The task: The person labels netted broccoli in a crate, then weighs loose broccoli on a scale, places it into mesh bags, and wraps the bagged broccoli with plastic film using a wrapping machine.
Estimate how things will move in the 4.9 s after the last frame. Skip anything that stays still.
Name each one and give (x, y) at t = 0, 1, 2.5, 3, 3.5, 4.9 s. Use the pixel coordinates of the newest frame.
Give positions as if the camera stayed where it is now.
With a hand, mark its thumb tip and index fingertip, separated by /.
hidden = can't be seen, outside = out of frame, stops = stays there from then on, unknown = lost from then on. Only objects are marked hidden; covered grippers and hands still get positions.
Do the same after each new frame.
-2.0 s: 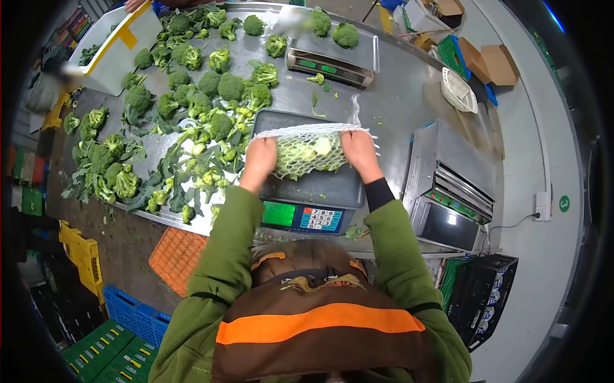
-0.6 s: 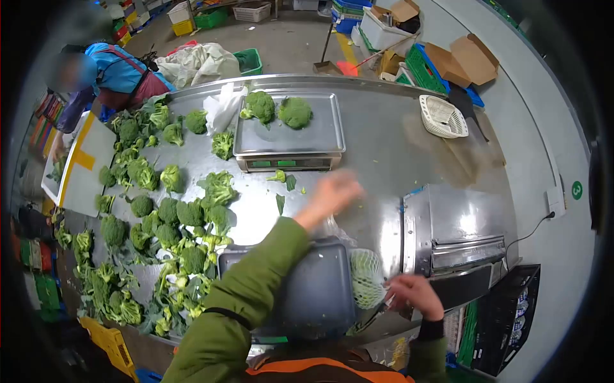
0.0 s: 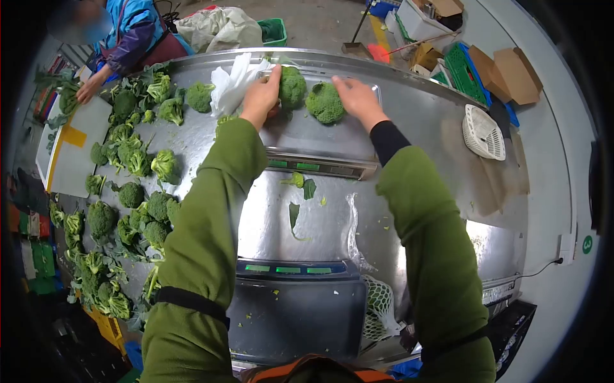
broccoli head: (291, 87) (276, 327) (260, 329) stops
broccoli head: (324, 102) (312, 318) stops
left hand: (281, 69)/(275, 87) (263, 336)/(261, 331) outside outside outside outside
right hand: (333, 84)/(347, 82) (322, 329)/(326, 313) outside outside outside outside

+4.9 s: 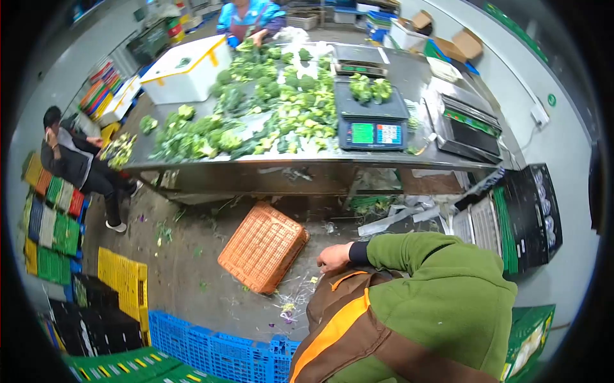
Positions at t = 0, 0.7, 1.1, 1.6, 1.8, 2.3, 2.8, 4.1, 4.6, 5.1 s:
broccoli head: (361, 88) (361, 88) (361, 88) (361, 88) (361, 88) (361, 88) (361, 88) (361, 88) (361, 88) (375, 89)
white mesh bag: hidden hidden hidden (323, 43) (322, 33) (345, 45) (362, 60) (383, 62) (374, 91) (384, 91)
left hand: (303, 339)/(305, 342) (296, 177)/(294, 180) (305, 81)/(304, 83) (321, 50)/(315, 44) (324, 46)/(321, 45) (357, 57)/(349, 51) (352, 66)/(354, 62) (383, 73)/(380, 67) (356, 84)/(355, 89) (375, 92)/(365, 88)
right hand: (324, 272)/(323, 265) (395, 181)/(395, 180) (395, 97)/(391, 97) (382, 68)/(381, 70) (368, 69)/(369, 69) (356, 58)/(355, 55) (375, 68)/(373, 66) (396, 78)/(393, 71) (384, 84)/(388, 92) (396, 97)/(394, 87)

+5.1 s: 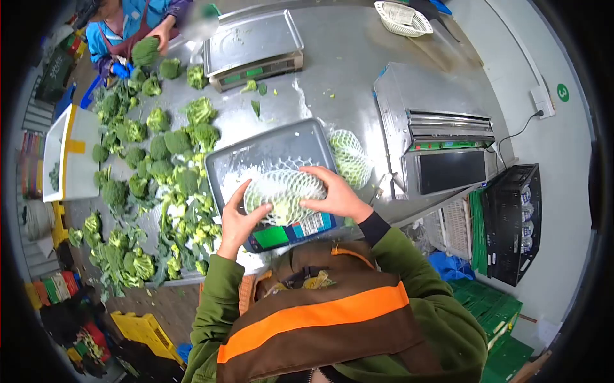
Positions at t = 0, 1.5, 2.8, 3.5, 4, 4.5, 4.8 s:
white mesh bag: (284, 193) (346, 115) stops
large broccoli head with leaf: hidden (227, 37) (209, 175) (228, 167) stops
left hand: (268, 204)/(252, 180) (175, 209)/(174, 207) (211, 192)/(197, 167) (195, 177)/(178, 159) (168, 126)/(163, 125) (143, 165)/(142, 164) (140, 150)/(139, 150)
right hand: (309, 203)/(305, 166) (225, 45)/(236, 20) (229, 192)/(213, 149) (268, 162)/(267, 141) (282, 159)/(283, 147) (272, 151)/(273, 145) (265, 148)/(266, 142)

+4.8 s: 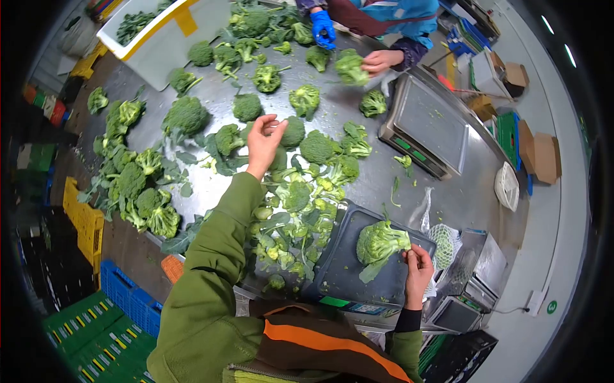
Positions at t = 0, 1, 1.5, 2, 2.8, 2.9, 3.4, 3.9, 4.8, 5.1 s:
large broccoli head with leaf: (380, 243) (380, 243) (380, 243) (380, 243) (385, 241) (386, 239) (363, 290) (269, 325) (240, 283) (253, 313)
broccoli head: (292, 131) (340, 91) (344, 147) (296, 210) (281, 230) (281, 230) (281, 230) hidden hidden hidden
knife: hidden hidden hidden hidden (401, 313) (408, 314) (402, 307) (376, 229) (383, 243) (337, 313)
left hand: (283, 123)/(277, 118) (345, 104)/(335, 81) (338, 168)/(326, 134) (296, 204)/(277, 193) (386, 266)/(370, 224) (391, 263)/(374, 222) (362, 298)/(368, 282) (275, 350)/(249, 307) (262, 307)/(213, 274) (270, 318)/(220, 334)
right hand: (411, 252)/(412, 246) (419, 261)/(420, 256) (415, 242)/(416, 234) (416, 297)/(420, 290) (411, 313)/(413, 309) (411, 323)/(413, 318) (413, 323)/(419, 319) (378, 242)/(380, 237) (381, 266)/(379, 257) (349, 340)/(348, 328)

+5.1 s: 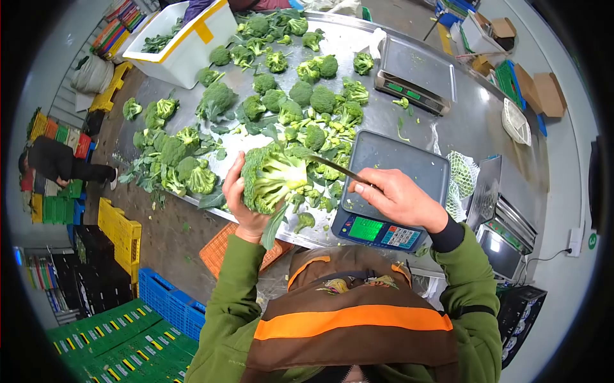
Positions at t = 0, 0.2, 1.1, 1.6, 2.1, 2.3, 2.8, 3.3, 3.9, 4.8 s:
large broccoli head with leaf: (272, 178) (279, 180) (407, 197) (401, 186) (409, 188) stops
broccoli head: hidden hidden (306, 159) (377, 181) stops
knife: (347, 172) (345, 181) (437, 185) (415, 171) (449, 223) (457, 239) stops
white mesh bag: hidden hidden hidden hidden hidden hidden hidden (369, 29) (367, 28) (413, 165)
left hand: (289, 188)/(241, 175) (290, 191)/(256, 185) (309, 168)/(310, 146) (374, 164)/(357, 162) (364, 162)/(354, 168) (350, 159)/(345, 165) (307, 150)/(308, 156) (293, 136)/(293, 137) (315, 106)/(316, 107) (397, 180)/(387, 157)
right hand: (361, 187)/(360, 187) (359, 194)/(367, 193) (415, 197)/(420, 187) (407, 194)/(414, 176) (450, 200)/(457, 190) (459, 240)/(466, 236) (472, 222)/(480, 218) (377, 64)/(377, 62) (363, 46)/(370, 43) (392, 184)/(385, 175)

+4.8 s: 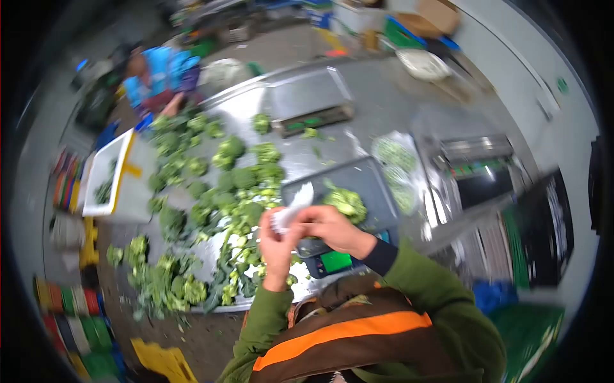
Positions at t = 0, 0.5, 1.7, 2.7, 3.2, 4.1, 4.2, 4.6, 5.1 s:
large broccoli head with leaf: (345, 205) (345, 205) (345, 205) (345, 205) (345, 205) (352, 221) (359, 187) (382, 111) (370, 118)
broccoli head: (312, 224) (312, 224) (312, 224) (312, 224) (312, 224) (325, 229) (330, 199) (370, 120) (361, 124)
white mesh bag: (293, 209) (291, 230) (274, 213) (364, 187) (329, 206) (338, 222) (345, 192) (375, 114) (365, 120)
left hand: (297, 224)/(283, 210) (295, 237)/(290, 217) (265, 218)/(264, 204) (389, 204)/(390, 183) (305, 224)/(300, 212) (324, 231)/(311, 224) (325, 197)/(317, 197) (366, 122)/(357, 125) (285, 89)/(265, 82)
right hand: (297, 228)/(291, 224) (305, 232)/(301, 234) (312, 214)/(310, 214) (369, 216)/(375, 187) (362, 212)/(358, 204) (365, 221)/(358, 199) (372, 186)/(366, 171) (388, 105)/(393, 102) (376, 114)/(377, 107)

